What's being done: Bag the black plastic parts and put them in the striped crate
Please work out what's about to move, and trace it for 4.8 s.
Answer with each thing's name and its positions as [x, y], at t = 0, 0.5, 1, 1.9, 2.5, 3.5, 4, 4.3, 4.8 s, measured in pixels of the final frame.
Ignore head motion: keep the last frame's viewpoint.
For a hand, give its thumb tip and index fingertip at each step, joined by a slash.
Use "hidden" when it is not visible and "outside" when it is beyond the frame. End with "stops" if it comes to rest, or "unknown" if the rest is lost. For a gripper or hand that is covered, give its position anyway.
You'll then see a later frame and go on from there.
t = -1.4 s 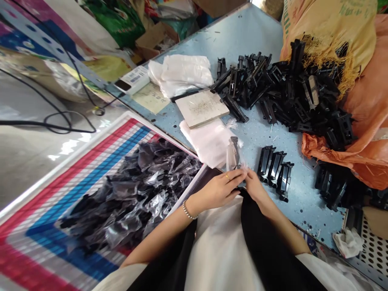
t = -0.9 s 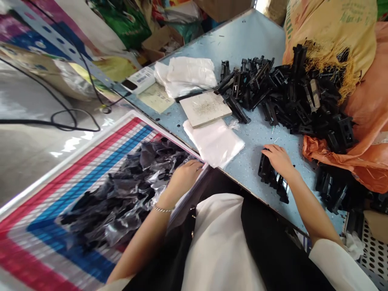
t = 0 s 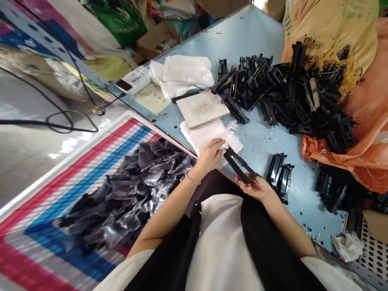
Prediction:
black plastic part: [240, 166] [250, 161] [226, 166] hidden hidden hidden hidden hidden hidden
black plastic part: [275, 169] [275, 169] [275, 169] [266, 162] [240, 168] [239, 168] [241, 161] [249, 163] [218, 168]
clear plastic bag: [226, 146] [238, 147] [229, 162] hidden hidden hidden hidden hidden hidden
clear plastic bag: hidden hidden hidden [222, 147] [221, 153] [222, 152] [233, 149] [236, 144] [215, 160]
left hand: [219, 150]/[227, 144] [219, 168]/[231, 159] [230, 198]/[243, 184] [226, 151]/[225, 154] [215, 148]/[219, 148] [219, 151]/[219, 149] [229, 171]/[245, 161] [223, 168]/[233, 155] [221, 192]/[232, 177]
right hand: [244, 173]/[240, 178] [251, 169]/[243, 171] [233, 184]/[230, 182] [276, 159]/[270, 154] [243, 178]/[241, 179] [246, 178]/[240, 180] [242, 169]/[239, 173] [246, 171]/[239, 176] [235, 185]/[231, 178]

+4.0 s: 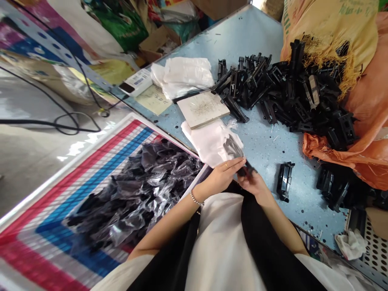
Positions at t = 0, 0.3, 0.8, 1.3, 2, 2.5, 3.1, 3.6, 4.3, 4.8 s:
black plastic part: [239, 158] [247, 159] [215, 162] hidden hidden hidden hidden hidden hidden hidden
black plastic part: [285, 180] [285, 180] [285, 180] [284, 181] [240, 165] [246, 161] [182, 170] hidden hidden hidden
clear plastic bag: [232, 147] [235, 142] [215, 158] hidden hidden hidden hidden hidden hidden hidden
clear plastic bag: hidden hidden hidden [225, 146] [225, 151] [232, 145] [181, 168] hidden hidden hidden
left hand: [229, 169]/[244, 158] [223, 166]/[233, 153] [221, 189]/[231, 174] [231, 158]/[230, 157] [219, 149]/[226, 147] [225, 162]/[232, 146] [204, 184]/[208, 176] [202, 167]/[201, 167] [275, 158]/[271, 151] [272, 149]/[267, 150]
right hand: [242, 167]/[239, 171] [246, 169]/[239, 174] [235, 183]/[231, 175] [291, 172]/[282, 164] [245, 176]/[241, 178] [249, 171]/[242, 173] [236, 182]/[232, 176] [257, 143]/[259, 138] [285, 155]/[278, 153] [263, 172]/[262, 170]

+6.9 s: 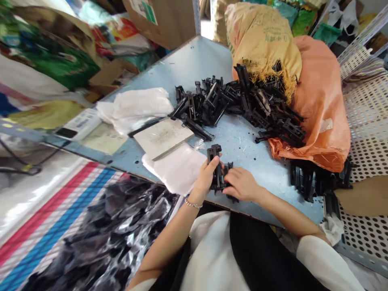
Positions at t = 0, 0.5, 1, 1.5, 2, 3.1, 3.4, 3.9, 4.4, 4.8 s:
black plastic part: [216, 168] [216, 180] [251, 182] stops
black plastic part: hidden hidden [256, 149] [239, 173] [232, 175] [243, 186] stops
black plastic part: hidden hidden hidden hidden hidden [250, 142] [239, 180] [228, 176] [229, 179] [217, 168]
left hand: [221, 156]/[223, 157] [215, 172]/[211, 166] [250, 170]/[239, 150] [239, 167]/[239, 164] [236, 184]/[220, 164] [245, 172]/[230, 151] [241, 170]/[245, 172] [229, 163]/[232, 168] [231, 191]/[223, 165] [226, 173]/[214, 162]
right hand: [223, 185]/[226, 183] [248, 150]/[244, 147] [261, 143]/[261, 130] [247, 152]/[243, 159] [227, 182]/[233, 194] [251, 147]/[256, 127] [243, 164]/[244, 160] [237, 169]/[237, 171] [233, 195]/[233, 209] [223, 198]/[226, 198]

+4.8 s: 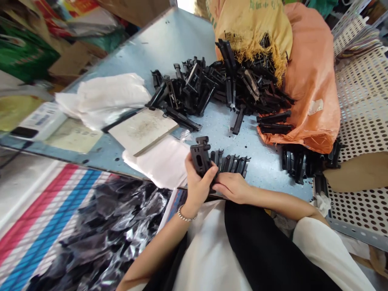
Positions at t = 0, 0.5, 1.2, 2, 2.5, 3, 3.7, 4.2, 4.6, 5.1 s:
black plastic part: [202, 159] [215, 167] [216, 168] [215, 162] stops
black plastic part: [276, 129] [275, 129] [260, 140] [216, 174] [191, 167] [192, 181] [185, 169] [171, 179] [172, 184] [170, 187]
left hand: [213, 164]/[199, 153] [212, 163]/[209, 153] [217, 162]/[215, 150] [225, 162]/[226, 165] [205, 161]/[210, 167] [183, 168]/[185, 168] [174, 162]/[172, 165] [175, 166]/[168, 163] [173, 167]/[167, 163] [176, 169]/[166, 165]
right hand: [212, 189]/[215, 188] [266, 126]/[265, 124] [263, 140]/[256, 133] [224, 147]/[227, 149] [211, 186]/[215, 186] [217, 177]/[216, 181] [216, 171]/[205, 178] [204, 181]/[193, 189] [201, 184]/[192, 192] [202, 181]/[190, 192]

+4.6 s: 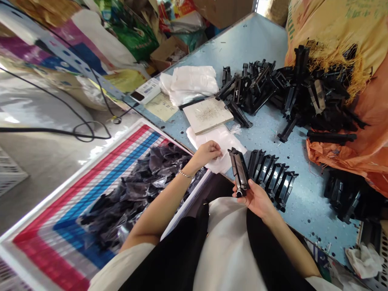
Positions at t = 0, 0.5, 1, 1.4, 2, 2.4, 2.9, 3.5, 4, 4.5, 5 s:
black plastic part: [255, 164] [255, 164] [255, 164] [255, 164] [255, 164] [255, 164] [255, 168] [246, 159] [233, 163] [220, 160] hidden
black plastic part: [239, 171] [237, 171] [229, 171] [243, 172] [223, 161] [148, 183] hidden hidden hidden hidden hidden
clear plastic bag: [220, 158] [221, 157] [221, 154] [223, 152] [222, 157] [148, 183] hidden hidden hidden hidden hidden
clear plastic bag: hidden hidden hidden hidden hidden hidden [222, 151] [222, 155] [228, 156] [221, 159] hidden
left hand: [223, 155]/[218, 150] [223, 157]/[217, 151] [212, 153]/[222, 142] [210, 157]/[220, 140] [229, 190]/[242, 178] [150, 179]/[153, 180] [223, 164]/[223, 163] [216, 153]/[221, 152] [232, 186]/[243, 173] [230, 201]/[239, 187] [172, 169]/[173, 168]
right hand: [245, 179]/[234, 183] [245, 176]/[233, 183] [239, 174]/[227, 181] [252, 177]/[238, 185] [229, 180]/[227, 176] [223, 193]/[216, 185] [257, 154]/[251, 156] [246, 171]/[244, 176] [235, 174]/[234, 179] [225, 184]/[224, 185] [273, 163]/[262, 162]

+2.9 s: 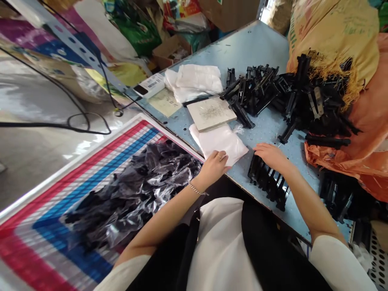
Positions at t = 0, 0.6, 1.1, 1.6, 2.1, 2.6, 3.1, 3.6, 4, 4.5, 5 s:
black plastic part: [264, 175] [264, 175] [264, 175] [264, 175] [265, 175] [259, 157] [242, 166] [244, 163] [239, 159] [246, 162] [195, 178]
black plastic part: [256, 167] [250, 157] [236, 161] [225, 156] hidden hidden hidden hidden hidden hidden hidden
clear plastic bag: [225, 149] [225, 154] [232, 153] [226, 156] hidden hidden hidden hidden hidden hidden hidden
clear plastic bag: hidden hidden hidden hidden hidden [225, 151] [224, 153] [224, 151] [234, 147] [240, 152] [192, 171]
left hand: [225, 162]/[225, 161] [218, 151]/[224, 150] [236, 182]/[249, 169] [235, 196]/[244, 183] [174, 165]/[175, 164] [226, 150]/[222, 154] [218, 148]/[223, 149] [219, 148]/[223, 142] [227, 163]/[241, 153] [230, 180]/[244, 169] [204, 198]/[209, 188]
right hand: [259, 154]/[252, 156] [250, 169]/[247, 174] [239, 172]/[237, 176] [229, 180]/[227, 182] [273, 163]/[263, 161] [261, 169]/[259, 171] [243, 174]/[238, 177] [243, 173]/[238, 176] [240, 167]/[238, 168] [244, 173]/[243, 174] [219, 196]/[215, 187]

